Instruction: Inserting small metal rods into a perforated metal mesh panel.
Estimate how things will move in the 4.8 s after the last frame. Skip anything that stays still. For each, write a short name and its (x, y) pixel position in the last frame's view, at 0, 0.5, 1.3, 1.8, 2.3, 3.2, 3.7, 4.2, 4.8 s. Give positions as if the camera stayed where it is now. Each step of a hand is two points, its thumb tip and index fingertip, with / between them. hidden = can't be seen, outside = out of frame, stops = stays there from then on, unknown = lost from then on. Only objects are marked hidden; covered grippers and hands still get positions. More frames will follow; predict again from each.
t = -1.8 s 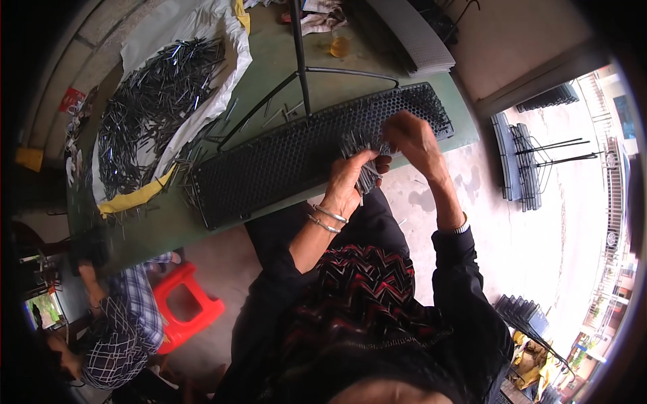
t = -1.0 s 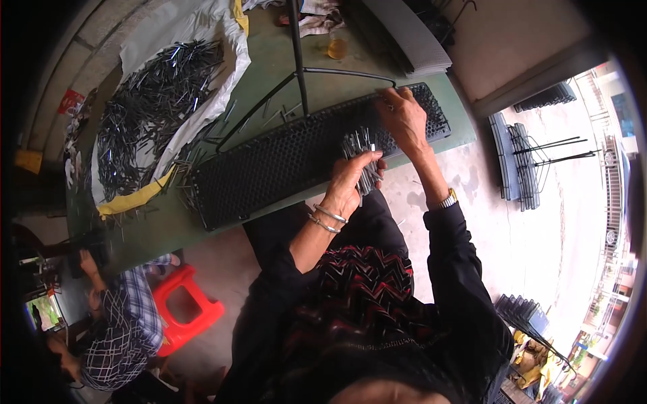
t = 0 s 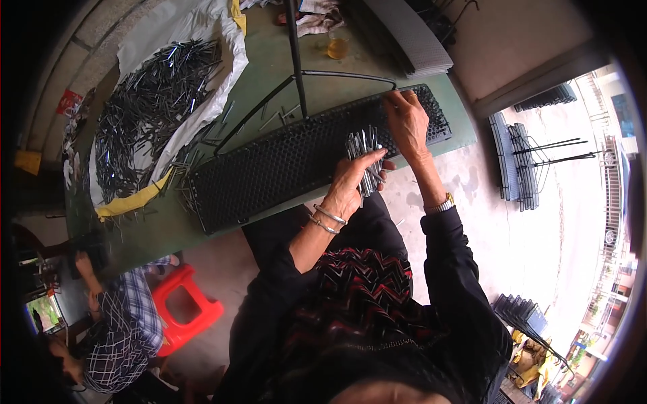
bundle of small metal rods: (367, 162) (370, 165) (373, 160) (370, 160) (373, 163) (377, 165) (382, 163) stops
left hand: (382, 152)/(385, 153) (384, 154)/(388, 155) (387, 148)/(389, 151) (385, 148)/(385, 151) (387, 151)/(389, 155) (394, 154)/(396, 156) (400, 154)/(400, 158) stops
right hand: (385, 103)/(386, 97) (389, 133)/(386, 131) (407, 93)/(406, 92) (389, 100)/(392, 96) (397, 124)/(396, 122) (391, 129)/(391, 129) (411, 92)/(412, 91) (393, 132)/(394, 128) (415, 91)/(418, 91)

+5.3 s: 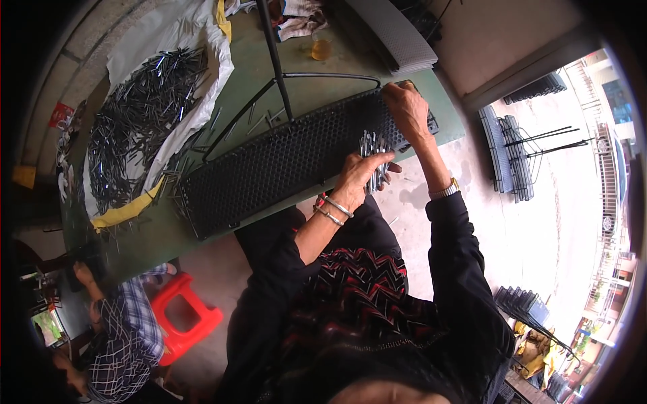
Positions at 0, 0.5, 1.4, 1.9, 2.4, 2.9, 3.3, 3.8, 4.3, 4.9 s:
right hand: (385, 93)/(386, 89) (390, 125)/(387, 124) (404, 86)/(407, 84) (397, 90)/(399, 86) (393, 101)/(396, 99) (391, 135)/(386, 134) (406, 93)/(409, 93) (393, 96)/(396, 93) (404, 116)/(404, 117) (412, 90)/(415, 89)

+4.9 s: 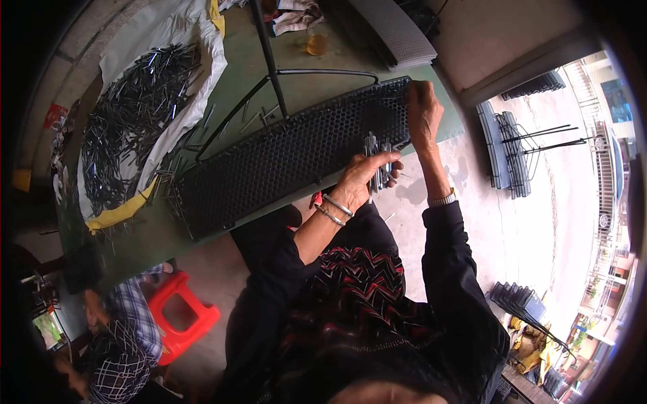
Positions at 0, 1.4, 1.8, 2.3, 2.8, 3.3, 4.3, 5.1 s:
left hand: (396, 155)/(396, 157) (384, 148)/(386, 147) (392, 149)/(395, 149) (394, 152)/(394, 152) (391, 149)/(392, 151) (392, 152)/(394, 158) (388, 150)/(391, 154) (398, 161)/(398, 159)
right hand: (412, 86)/(415, 85) (406, 109)/(412, 107) (416, 91)/(420, 87) (407, 104)/(407, 101) (398, 136)/(396, 139) (395, 141)/(392, 143) (398, 135)/(396, 134) (420, 94)/(419, 94)

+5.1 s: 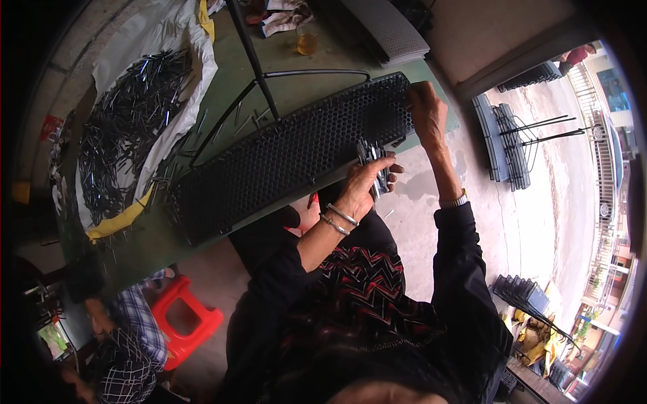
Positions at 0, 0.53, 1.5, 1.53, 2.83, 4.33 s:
bundle of small metal rods: (374, 167) (374, 166) (369, 162) (369, 162) (371, 162) (366, 134)
left hand: (393, 159)/(393, 156) (392, 159)/(394, 156) (388, 154)/(389, 155) (388, 153)/(389, 155) (391, 157)/(390, 157) (381, 118)/(382, 120)
right hand: (414, 90)/(413, 90) (412, 89)/(410, 86) (406, 98)/(403, 92) (406, 98)/(404, 92) (431, 102)/(429, 99) (430, 124)/(397, 107)

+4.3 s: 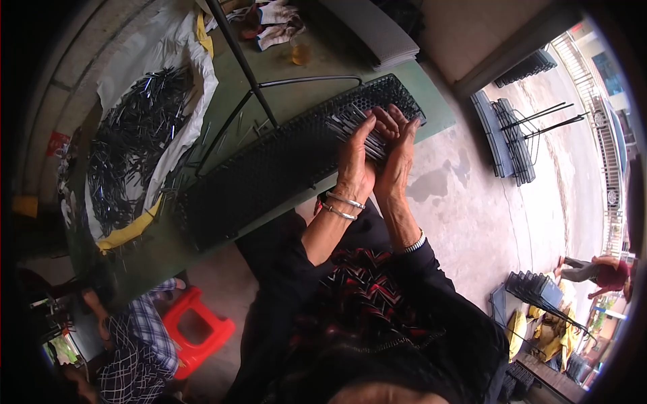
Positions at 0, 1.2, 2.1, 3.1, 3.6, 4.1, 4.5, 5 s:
bundle of small metal rods: (361, 134) (346, 147) (364, 164) (370, 167) (363, 168) stops
left hand: (373, 117)/(375, 120) (357, 129)/(357, 133) (383, 160)/(384, 161) (389, 162)/(388, 161) (380, 161)/(381, 161) (376, 158)/(382, 161) (375, 156)/(377, 156) (375, 155)/(375, 158)
right hand: (422, 119)/(389, 106) (435, 129)/(433, 121) (394, 145)/(390, 142) (418, 106)/(417, 101) (396, 133)/(397, 128) (384, 149)/(382, 150) (394, 87)/(394, 84) (390, 87)/(392, 84)

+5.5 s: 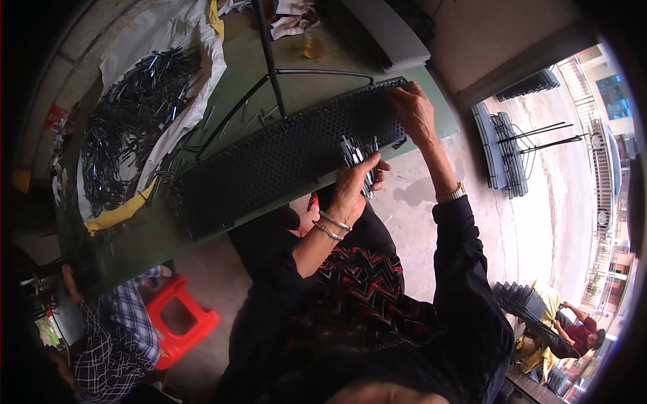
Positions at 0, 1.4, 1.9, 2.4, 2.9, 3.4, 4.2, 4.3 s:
right hand: (392, 96)/(388, 89) (377, 145)/(373, 142) (378, 144)/(376, 144) (400, 93)/(401, 93) (382, 98)/(384, 93) (376, 149)/(375, 150) (389, 91)/(390, 91) (388, 92)/(389, 93)

